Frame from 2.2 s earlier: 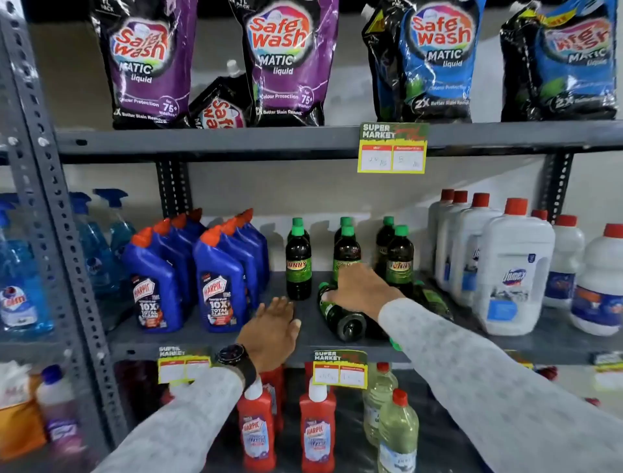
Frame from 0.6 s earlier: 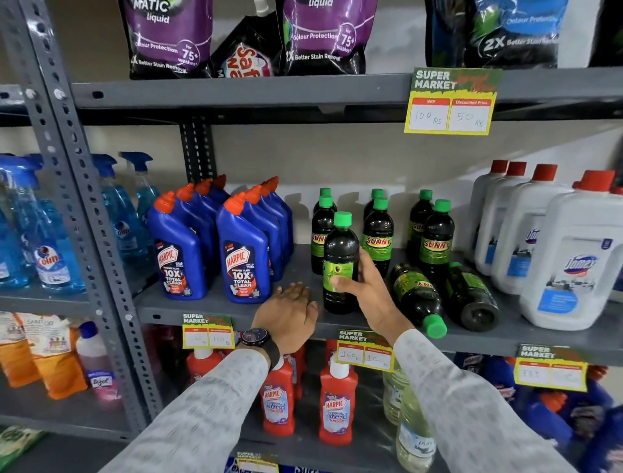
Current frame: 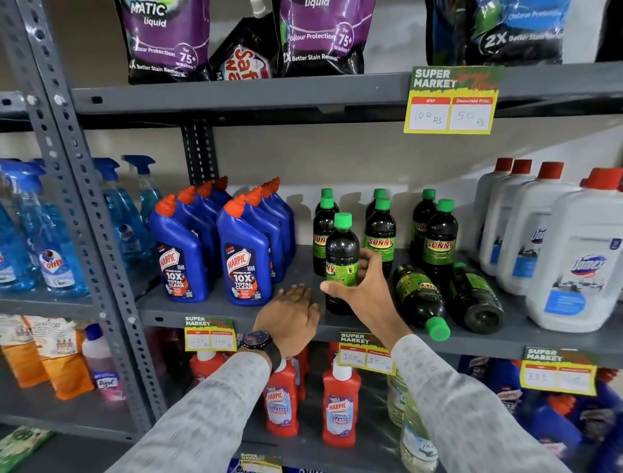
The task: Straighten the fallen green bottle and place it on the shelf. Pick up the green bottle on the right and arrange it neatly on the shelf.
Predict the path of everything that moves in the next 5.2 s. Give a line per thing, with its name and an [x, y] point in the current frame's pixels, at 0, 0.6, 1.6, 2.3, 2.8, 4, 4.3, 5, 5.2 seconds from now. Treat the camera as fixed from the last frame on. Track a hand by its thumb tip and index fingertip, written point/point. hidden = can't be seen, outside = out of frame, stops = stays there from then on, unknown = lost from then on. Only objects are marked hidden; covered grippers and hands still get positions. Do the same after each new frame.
dark Sunny bottle with green cap: [419, 297] [419, 297] [420, 297] [413, 263] [400, 271] [397, 269] stops
right hand: [322, 287]/[354, 253] [331, 289]/[347, 257] [406, 332]/[436, 307] [408, 211]/[431, 217] [388, 229]/[406, 230] [387, 301]/[394, 271] [377, 302]/[398, 266] [376, 303]/[404, 269] [381, 285]/[409, 264]

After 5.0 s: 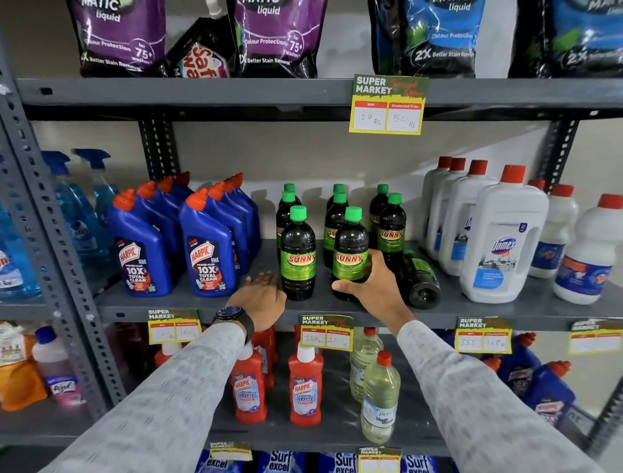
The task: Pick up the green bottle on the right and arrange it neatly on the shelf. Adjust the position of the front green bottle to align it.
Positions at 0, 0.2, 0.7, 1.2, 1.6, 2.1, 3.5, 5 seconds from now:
dark Sunny bottle with green cap: [298, 256] [298, 256] [298, 256] [298, 256] [298, 256] [298, 256] [298, 256] [283, 254]
dark Sunny bottle with green cap: [350, 256] [350, 255] [350, 256] [350, 256] [350, 256] [350, 256] [350, 256] [337, 256]
dark Sunny bottle with green cap: [420, 279] [420, 279] [418, 280] [418, 248] [399, 256] stops
left hand: [280, 288]/[276, 272] [280, 288]/[276, 272] [280, 288]/[276, 273] [280, 288]/[275, 273] [279, 288]/[276, 272] [280, 288]/[277, 272] [277, 290]/[278, 277] [288, 291]/[271, 252]
right hand: [333, 287]/[359, 256] [336, 270]/[362, 251] [392, 266]/[423, 264] [392, 233]/[417, 246] [374, 264]/[408, 256] [387, 278]/[401, 253] [382, 269]/[413, 246] [325, 283]/[352, 258]

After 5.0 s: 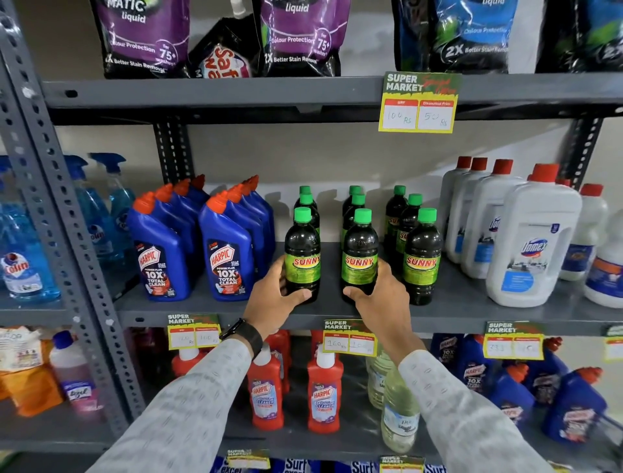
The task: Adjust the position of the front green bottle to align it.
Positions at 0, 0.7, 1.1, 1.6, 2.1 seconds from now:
dark Sunny bottle with green cap: [360, 258] [364, 260] [364, 258] [374, 259] [373, 260]
left hand: [310, 295]/[291, 255] [346, 292]/[339, 269] [372, 286]/[353, 261] [382, 295]/[356, 260] [382, 295]/[356, 260]
right hand: [347, 287]/[374, 261] [414, 276]/[452, 253] [411, 286]/[438, 264] [420, 293]/[443, 262] [419, 292]/[440, 261]

